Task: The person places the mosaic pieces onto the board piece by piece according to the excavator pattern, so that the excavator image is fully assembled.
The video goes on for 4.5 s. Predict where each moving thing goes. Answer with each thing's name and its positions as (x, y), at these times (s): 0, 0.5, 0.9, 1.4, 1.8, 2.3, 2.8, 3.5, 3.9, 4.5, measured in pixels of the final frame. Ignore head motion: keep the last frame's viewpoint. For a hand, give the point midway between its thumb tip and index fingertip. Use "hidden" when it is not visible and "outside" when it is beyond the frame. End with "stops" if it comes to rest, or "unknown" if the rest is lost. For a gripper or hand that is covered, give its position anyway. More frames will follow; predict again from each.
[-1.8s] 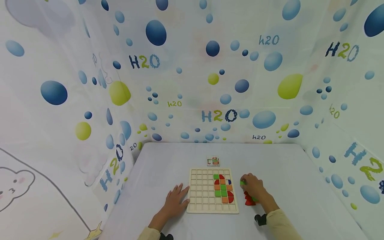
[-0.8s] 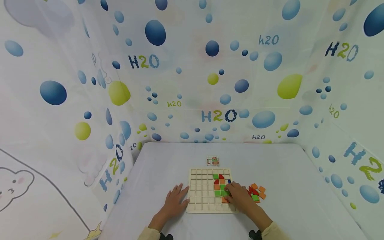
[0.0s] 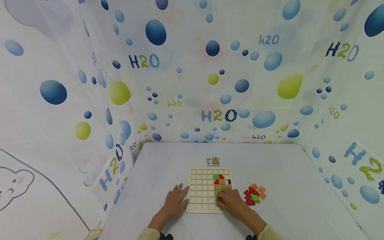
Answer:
red quarter-circle tile: (247, 193) (247, 193) (245, 191) (244, 189) (242, 188) (241, 186) (240, 183) (239, 174) (226, 170) (211, 176)
right hand: (212, 203) (212, 202) (223, 193) (239, 191) (235, 188) (234, 187) (234, 185) (235, 176) (221, 170) (205, 178)

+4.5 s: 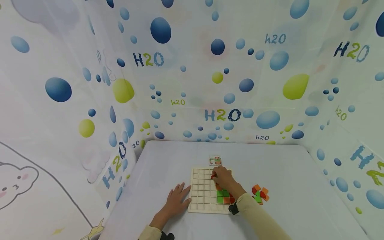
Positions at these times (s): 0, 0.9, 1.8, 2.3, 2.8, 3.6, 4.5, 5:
orange square tile: (257, 187) (257, 187) (254, 188) (251, 184) (251, 182) (239, 175) (212, 179) (212, 181)
right hand: (208, 177) (210, 177) (249, 188) (246, 184) (245, 183) (234, 175) (207, 181) (207, 183)

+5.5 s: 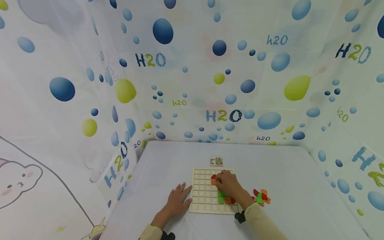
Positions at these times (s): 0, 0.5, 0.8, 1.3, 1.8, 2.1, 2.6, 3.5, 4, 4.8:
red quarter-circle tile: (256, 192) (256, 192) (256, 192) (255, 191) (252, 188) (250, 186) stops
green square tile: (259, 200) (259, 200) (259, 200) (259, 200) (259, 200) hidden hidden (257, 191) (244, 185) (214, 186)
right hand: (212, 183) (239, 185) (251, 190) (251, 193) (247, 190) (246, 188) (245, 195) (250, 192) (238, 186) (208, 189)

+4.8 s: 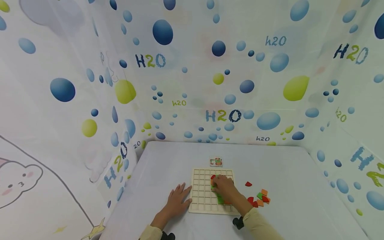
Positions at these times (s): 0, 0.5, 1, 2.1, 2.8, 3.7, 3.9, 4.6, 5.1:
red quarter-circle tile: (248, 184) (248, 184) (248, 184) (247, 183) (246, 185) (243, 183) (242, 182) (214, 192) (214, 194)
right hand: (208, 190) (208, 190) (208, 191) (242, 185) (241, 186) (237, 184) (236, 183) (209, 194) (208, 197)

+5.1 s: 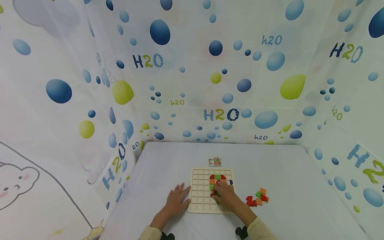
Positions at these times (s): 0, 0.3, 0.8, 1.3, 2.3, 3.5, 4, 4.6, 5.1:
red quarter-circle tile: (249, 198) (249, 198) (249, 198) (249, 198) (248, 197) (244, 190) (244, 192) (215, 198) (213, 199)
right hand: (207, 196) (207, 196) (206, 196) (208, 194) (240, 199) (238, 192) (238, 194) (209, 200) (206, 203)

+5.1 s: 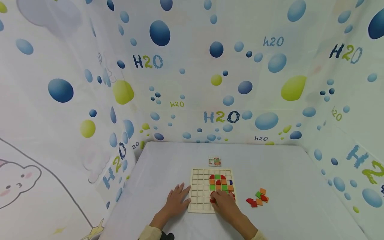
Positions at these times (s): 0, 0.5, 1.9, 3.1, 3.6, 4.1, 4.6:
green square tile: (259, 195) (259, 195) (259, 195) (257, 196) (250, 190) (247, 186) (243, 179)
right hand: (206, 203) (206, 202) (212, 196) (255, 199) (247, 191) (242, 187) (238, 180)

